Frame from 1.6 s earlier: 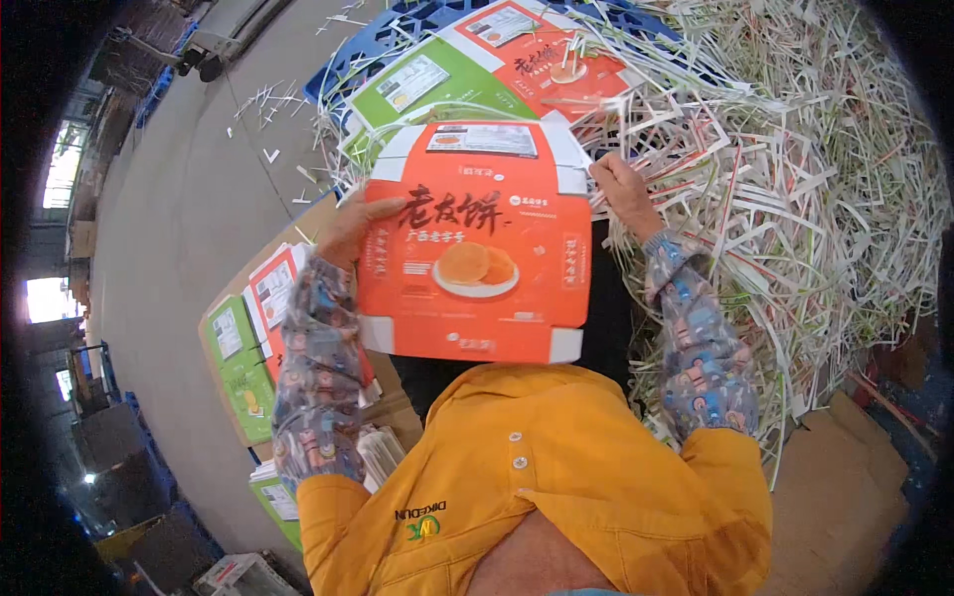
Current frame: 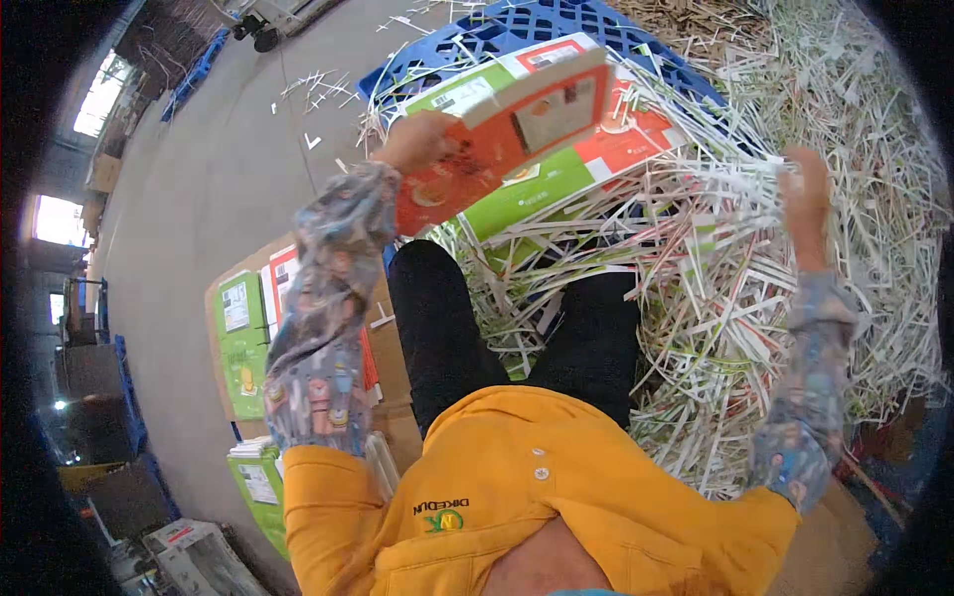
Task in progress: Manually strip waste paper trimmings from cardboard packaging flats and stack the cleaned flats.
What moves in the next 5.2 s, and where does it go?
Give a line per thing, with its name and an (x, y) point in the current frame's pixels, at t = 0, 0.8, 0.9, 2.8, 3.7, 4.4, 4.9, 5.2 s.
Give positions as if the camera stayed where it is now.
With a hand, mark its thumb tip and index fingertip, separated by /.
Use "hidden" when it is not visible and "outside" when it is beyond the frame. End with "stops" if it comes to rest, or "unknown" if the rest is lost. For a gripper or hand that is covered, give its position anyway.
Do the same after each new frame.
orange cardboard box flats: (499, 137) (498, 163) (492, 164) (331, 325) (317, 323) stops
green cardboard box flats: (514, 186) (514, 186) (514, 186) (514, 186) (514, 186) (514, 186) (466, 153) (471, 157)
orange cardboard box flats: (623, 127) (623, 127) (623, 127) (623, 127) (623, 127) (623, 127) (529, 115) (529, 113)
left hand: (457, 148)/(461, 134) (434, 188)/(414, 168) (430, 187)/(415, 170) (346, 387)/(344, 392) (502, 244)/(500, 234) (507, 245)/(498, 238) (496, 232)/(499, 226) (509, 255)/(504, 243)
right hand: (786, 172)/(792, 153) (548, 134)/(548, 120) (547, 134)/(549, 121) (511, 243)/(514, 238) (547, 297)/(548, 290) (546, 271)/(549, 269) (551, 197)/(544, 199) (546, 204)/(542, 208)

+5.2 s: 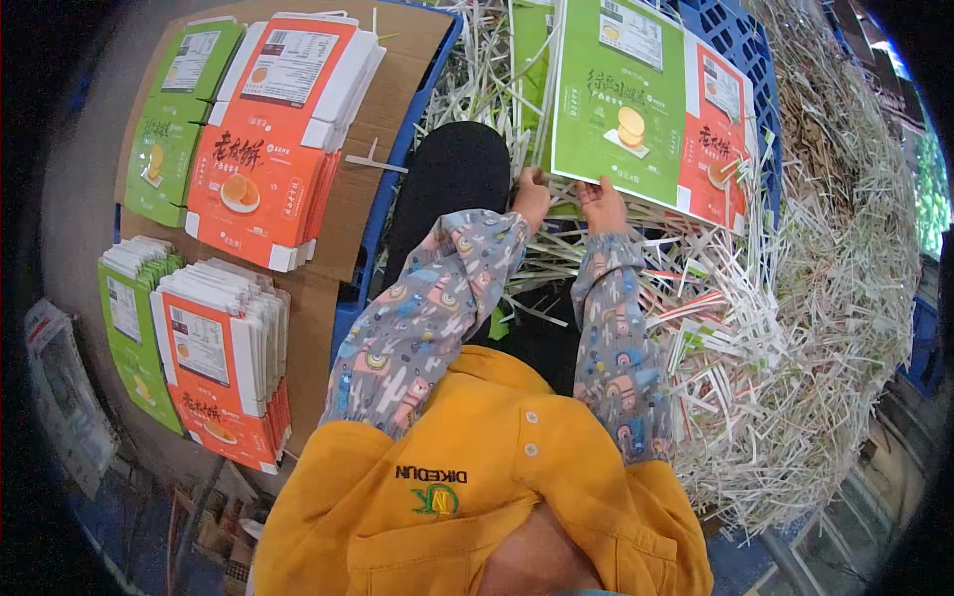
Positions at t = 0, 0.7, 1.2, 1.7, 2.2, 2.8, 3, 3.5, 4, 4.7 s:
green cardboard box flats: (620, 97) (623, 98) (627, 98) (624, 98) (633, 91) (595, 159) (596, 159) (598, 165) (616, 133) (617, 183)
orange cardboard box flats: (718, 137) (719, 140) (720, 140) (720, 139) (721, 137) (700, 163) (698, 167) (699, 167) (708, 170) (705, 200)
green and white paper strip: hidden hidden hidden hidden hidden hidden hidden (618, 276) (647, 322) hidden
left hand: (540, 189)/(541, 172) (551, 180)/(555, 166) (542, 192)/(538, 181) (556, 183)/(553, 172) (564, 176)/(562, 176) (565, 199)/(564, 194) (564, 210)/(562, 203) (566, 216)/(564, 205) (577, 168)/(577, 163) (585, 231)/(584, 219)
right hand: (608, 174)/(601, 172) (613, 177)/(606, 178) (622, 174)/(616, 174) (615, 179)/(609, 178) (658, 160)/(653, 156) (614, 258)/(603, 244) (615, 259)/(605, 245) (632, 270)/(623, 261) (647, 324)/(638, 334) (640, 303)/(629, 288)

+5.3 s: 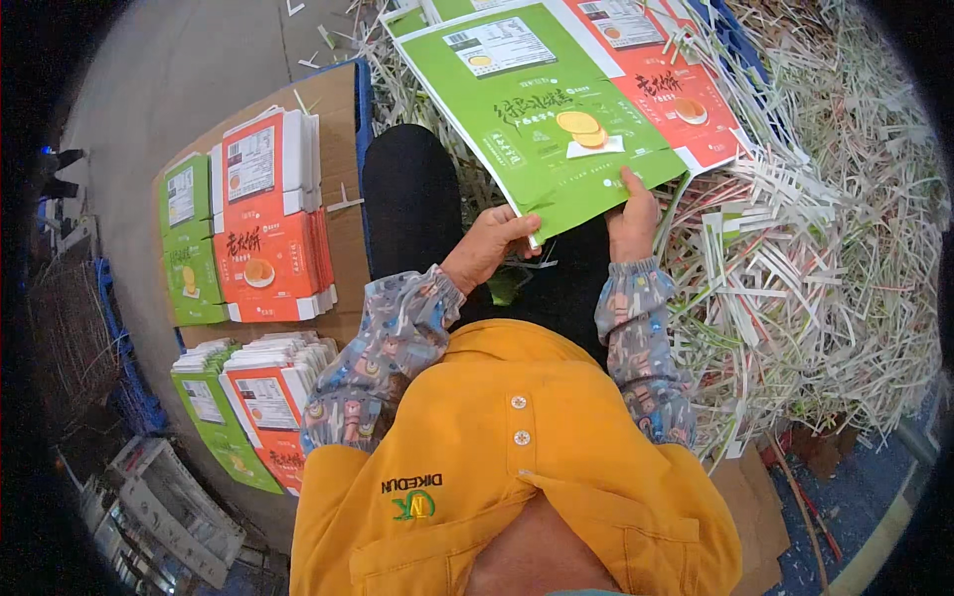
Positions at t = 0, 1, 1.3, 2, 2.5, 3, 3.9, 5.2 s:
green cardboard box flats: (540, 107) (557, 114) (567, 116) (574, 124) (574, 128) (579, 131) (619, 153) (598, 153)
orange cardboard box flats: (659, 74) (662, 71) (666, 73) (667, 76) (668, 76) (662, 74) (688, 90) (670, 78)
bunch of green and white paper trimmings: (484, 161) (519, 192) (497, 198) (478, 213) (495, 207) (475, 145) (384, 58) hidden
left hand: (533, 217)/(543, 222) (499, 138)/(509, 138) (506, 152)/(512, 153) (517, 167)/(517, 173) (512, 176)/(509, 170) (483, 158)/(483, 158) (391, 72)/(388, 79) (443, 110)/(440, 113)
right hand: (626, 168)/(622, 160) (651, 175)/(647, 168) (661, 179)/(655, 171) (666, 187)/(660, 181) (665, 191)/(659, 184) (686, 193)/(674, 185) (718, 218)/(703, 212) (706, 214)/(691, 208)

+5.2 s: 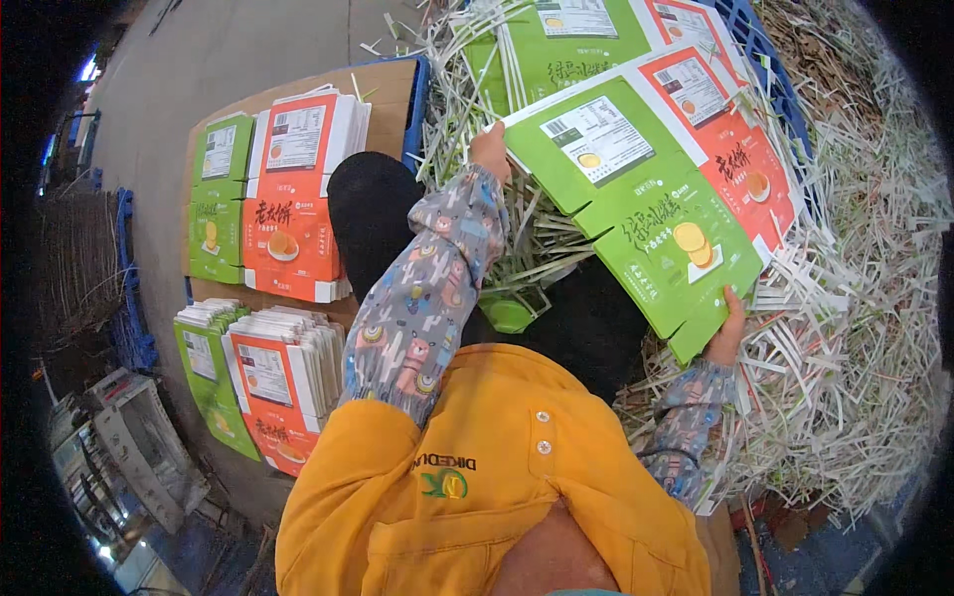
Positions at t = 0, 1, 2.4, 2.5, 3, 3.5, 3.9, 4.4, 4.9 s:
green cardboard box flats: (644, 206) (615, 196) (523, 170) (514, 180) (541, 175) (472, 142) (341, 158) (391, 195) (391, 226)
orange cardboard box flats: (727, 149) (721, 160) (703, 163) (689, 173) stops
left hand: (505, 128)/(502, 130) (479, 178)/(491, 188) (430, 168)/(442, 156) (423, 175)/(437, 164) (454, 186)/(466, 171) (345, 156)/(362, 138) (247, 204)/(256, 169) (296, 252)/(299, 219) (320, 295)/(322, 269)
right hand: (730, 287)/(718, 277) (693, 303)/(680, 284) (749, 250)/(742, 241) (738, 262)/(733, 254) (670, 157)/(680, 134) (603, 127)/(606, 103) (606, 116)/(619, 108) (516, 143)/(489, 153) (535, 152)/(533, 159)

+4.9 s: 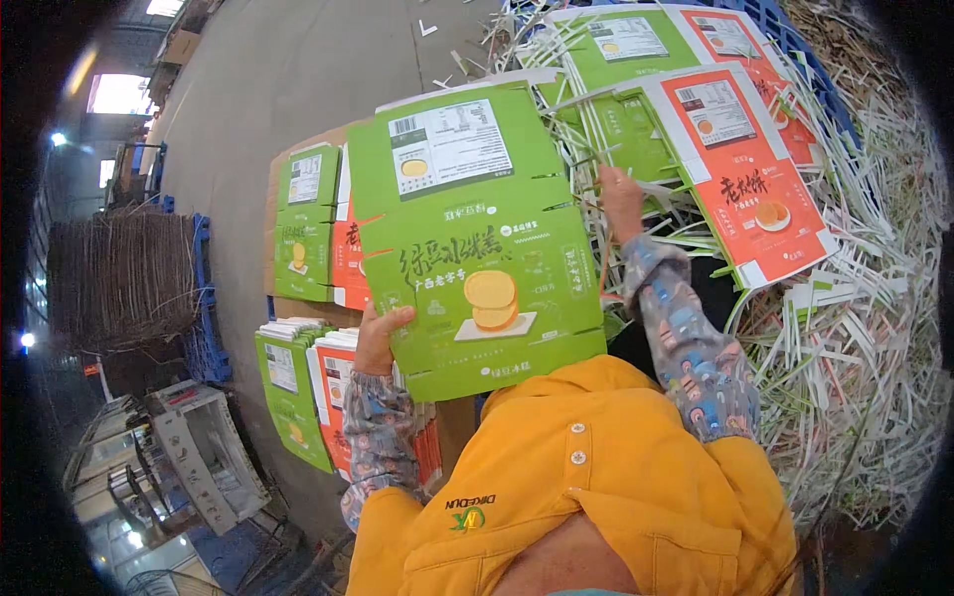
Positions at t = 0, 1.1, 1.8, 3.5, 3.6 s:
green cardboard box flats: (474, 246) (450, 215) (459, 154) (301, 243) (283, 243)
left hand: (409, 310)/(409, 287) (411, 316)/(414, 288) (392, 258)/(394, 220) (378, 290)/(372, 278) (365, 292)/(360, 280)
right hand: (599, 170)/(598, 178) (581, 85)/(577, 104) (670, 82)/(648, 71) (283, 169)/(262, 156) (253, 176)/(231, 165)

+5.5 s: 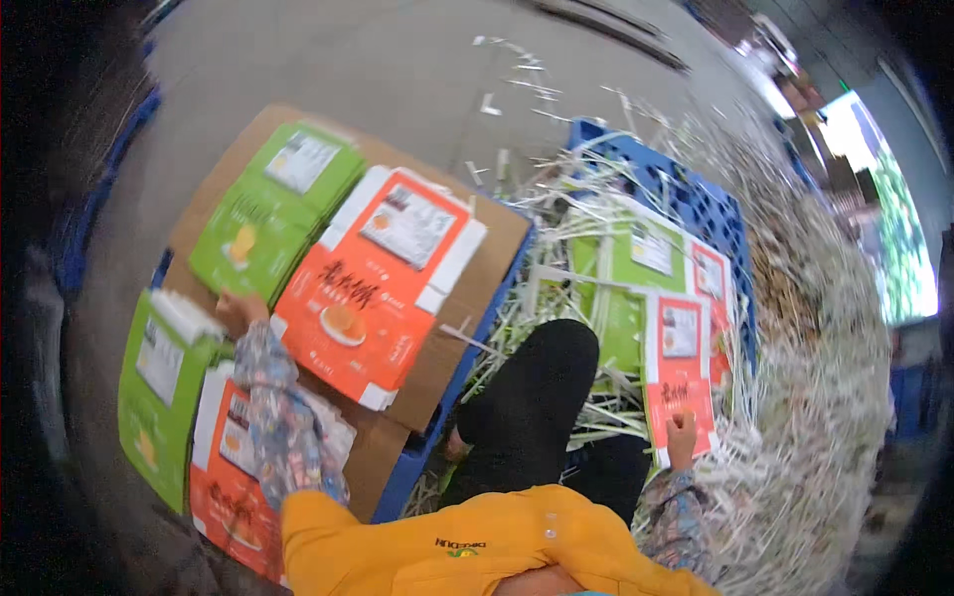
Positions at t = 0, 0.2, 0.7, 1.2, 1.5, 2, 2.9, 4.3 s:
green cardboard box flats: (274, 209) (353, 210) stops
orange cardboard box flats: (680, 372) (716, 404) (695, 391) (703, 388) (691, 395) (660, 387) (675, 378) (671, 386)
bunch of white and orange paper trimmings: hidden hidden hidden (653, 483) (639, 485) (607, 500) (613, 494) (677, 515)
left hand: (250, 279)/(239, 276) (356, 266)/(341, 256) (504, 271)/(501, 255) (664, 415)/(659, 419) (667, 426)/(665, 426) (636, 417)/(635, 416) (657, 417)/(654, 410) (652, 418)/(649, 411)
right hand: (671, 422)/(675, 418) (705, 476)/(709, 477) (694, 472)/(690, 464) (696, 457)/(699, 450) (680, 464)/(691, 455) (720, 480)/(710, 474) (688, 465)/(680, 460) (709, 494)/(706, 489)

